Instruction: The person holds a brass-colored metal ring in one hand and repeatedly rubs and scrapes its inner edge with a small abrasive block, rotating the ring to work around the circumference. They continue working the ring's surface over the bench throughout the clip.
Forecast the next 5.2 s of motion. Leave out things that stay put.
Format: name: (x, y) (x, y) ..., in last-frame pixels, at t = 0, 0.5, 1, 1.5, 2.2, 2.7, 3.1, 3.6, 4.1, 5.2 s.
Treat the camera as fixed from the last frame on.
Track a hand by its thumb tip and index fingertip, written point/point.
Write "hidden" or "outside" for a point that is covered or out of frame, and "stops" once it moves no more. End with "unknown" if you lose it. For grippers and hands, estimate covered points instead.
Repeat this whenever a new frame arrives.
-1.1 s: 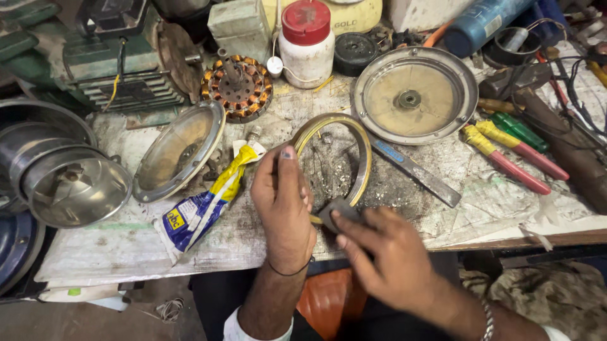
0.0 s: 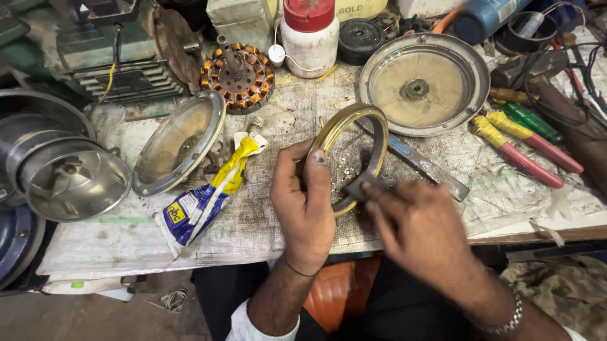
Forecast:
brass-colored metal ring: (345, 159) (353, 160) (354, 158) (330, 163) (354, 157) (351, 161) (346, 161) (360, 156) (353, 162) (334, 169)
small dark abrasive block: (364, 187) (359, 201) (370, 185) (364, 187) (366, 187) (344, 207) (371, 179) (356, 213) (359, 196) (361, 193)
left hand: (318, 159)/(319, 148) (329, 160)/(328, 146) (330, 159)/(329, 147) (297, 144)/(307, 127) (328, 161)/(328, 141) (319, 168)/(321, 151) (324, 147)/(332, 129) (343, 157)/(334, 130) (324, 163)/(333, 148) (284, 144)/(314, 168)
right hand: (373, 213)/(366, 190) (370, 231)/(356, 201) (375, 213)/(369, 189) (363, 216)/(359, 193) (376, 211)/(372, 198) (352, 233)/(340, 211) (374, 205)/(368, 180) (362, 230)/(350, 213) (367, 221)/(365, 206) (362, 220)/(362, 196)

